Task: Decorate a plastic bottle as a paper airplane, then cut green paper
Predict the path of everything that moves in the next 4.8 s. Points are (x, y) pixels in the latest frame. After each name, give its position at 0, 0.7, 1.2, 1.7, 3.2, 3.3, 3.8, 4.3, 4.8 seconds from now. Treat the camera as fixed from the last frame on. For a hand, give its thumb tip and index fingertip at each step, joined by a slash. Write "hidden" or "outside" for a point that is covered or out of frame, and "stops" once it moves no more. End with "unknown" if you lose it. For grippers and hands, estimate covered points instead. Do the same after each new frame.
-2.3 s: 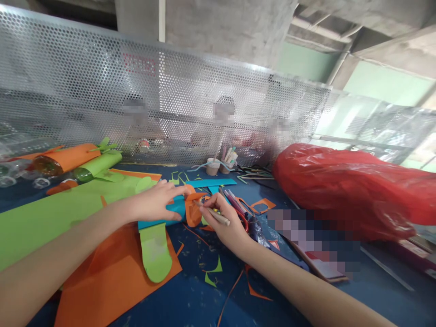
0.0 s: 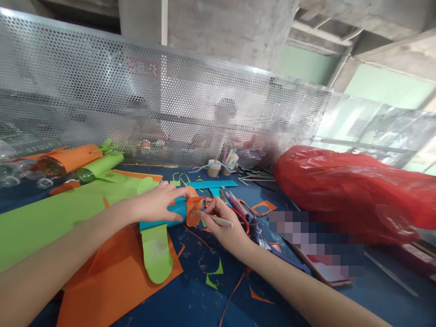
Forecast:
gray marker pen: (216, 220) (218, 215) (222, 213) (222, 216) (221, 216) (221, 216) (221, 216) (217, 217) (216, 218)
right hand: (201, 212)/(210, 216) (204, 207)/(213, 213) (208, 204)/(218, 209) (207, 206)/(218, 212) (204, 207)/(216, 213) (205, 207)/(216, 213) (205, 207)/(216, 213) (203, 210)/(213, 216) (202, 210)/(212, 215)

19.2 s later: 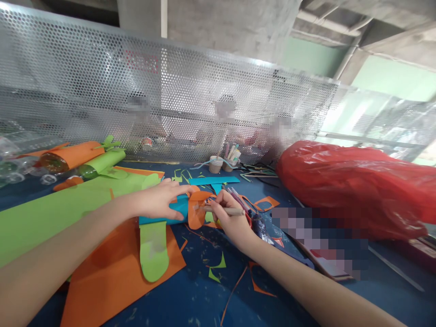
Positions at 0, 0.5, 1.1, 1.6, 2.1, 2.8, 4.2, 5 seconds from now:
gray marker pen: (225, 211) (225, 210) (225, 210) (225, 210) (227, 210) (221, 215) (218, 216) (217, 216)
right hand: (210, 201)/(218, 209) (211, 201)/(218, 209) (211, 202)/(218, 208) (211, 202)/(218, 209) (213, 197)/(219, 207) (204, 207)/(214, 211) stops

